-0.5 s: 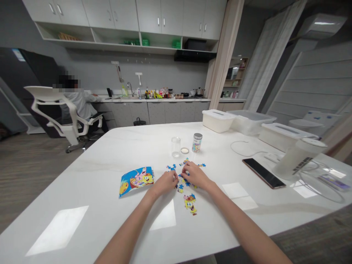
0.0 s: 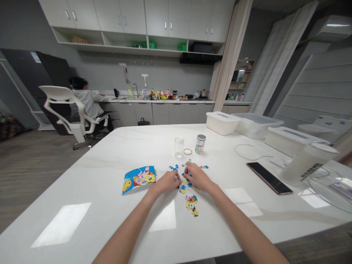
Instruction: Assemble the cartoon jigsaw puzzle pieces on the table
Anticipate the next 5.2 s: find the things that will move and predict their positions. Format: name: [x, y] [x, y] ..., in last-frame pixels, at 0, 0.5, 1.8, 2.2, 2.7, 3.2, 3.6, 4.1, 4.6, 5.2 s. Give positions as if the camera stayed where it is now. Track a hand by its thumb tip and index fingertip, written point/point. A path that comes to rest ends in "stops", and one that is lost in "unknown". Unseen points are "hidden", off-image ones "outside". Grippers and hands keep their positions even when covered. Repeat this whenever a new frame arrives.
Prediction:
right hand: [185, 175]/[186, 174] [185, 176]/[185, 175] [187, 176]/[185, 175] [188, 173]/[184, 173] [189, 174]/[186, 175] [187, 183]/[186, 181] [188, 182]/[187, 180] [188, 181]/[185, 179] stops

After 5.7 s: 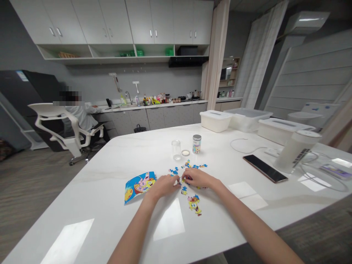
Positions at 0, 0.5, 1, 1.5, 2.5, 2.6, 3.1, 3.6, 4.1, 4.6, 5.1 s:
small yellow puzzle piece: [183, 178] [183, 177] [183, 177] [182, 178] [182, 178] [182, 178] [183, 177] [181, 168] stops
left hand: [178, 185]/[178, 182] [178, 185]/[179, 182] [179, 183]/[179, 182] [178, 183]/[179, 181] [179, 184]/[179, 181] [179, 183]/[179, 181] [179, 184]/[179, 181] [179, 176]/[178, 170] [181, 173]/[179, 169] stops
right hand: [186, 180]/[182, 180] [187, 180]/[184, 179] [187, 181]/[185, 180] [187, 180]/[185, 180] [188, 180]/[183, 179] [189, 180]/[182, 179] [188, 180]/[186, 181] [183, 169]/[184, 151] [181, 169]/[184, 153] [183, 169]/[185, 152] [182, 170]/[182, 159]

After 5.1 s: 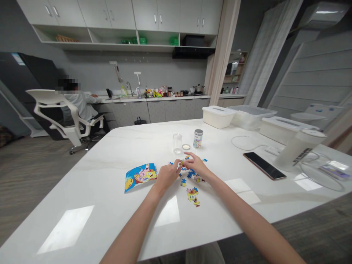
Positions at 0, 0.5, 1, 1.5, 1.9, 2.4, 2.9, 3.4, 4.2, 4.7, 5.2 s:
right hand: [182, 164]/[182, 153] [181, 164]/[183, 152] [181, 163]/[181, 161] stops

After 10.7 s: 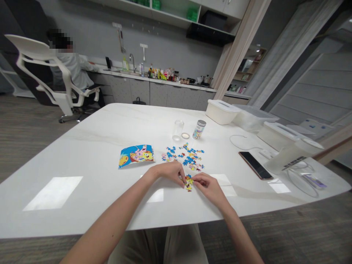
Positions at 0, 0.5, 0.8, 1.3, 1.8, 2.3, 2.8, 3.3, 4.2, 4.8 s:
left hand: [185, 189]/[187, 185] [185, 189]/[187, 185] [185, 189]/[187, 186] [185, 189]/[187, 186] [185, 189]/[187, 185] [184, 188]/[186, 186] [182, 187]/[186, 176] [182, 187]/[184, 177] stops
right hand: [193, 182]/[191, 182] [193, 183]/[191, 183] [193, 183]/[190, 184] [194, 184]/[189, 185] [193, 185]/[188, 186] [195, 184]/[191, 180] [195, 186]/[189, 177] [194, 185]/[189, 178] [194, 185]/[188, 179] [190, 192]/[186, 180]

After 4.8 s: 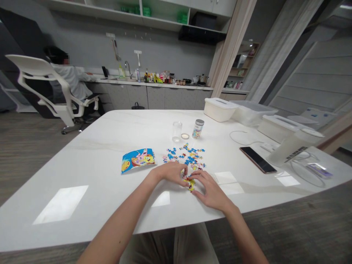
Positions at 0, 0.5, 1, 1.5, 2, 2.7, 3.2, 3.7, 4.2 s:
left hand: [189, 187]/[185, 176] [176, 160]/[175, 158] [178, 160]/[176, 158] [175, 158]/[173, 157] [177, 162]/[177, 158] [177, 162]/[177, 156] [177, 162]/[176, 160] [177, 158]/[174, 158] [175, 159]/[175, 158]

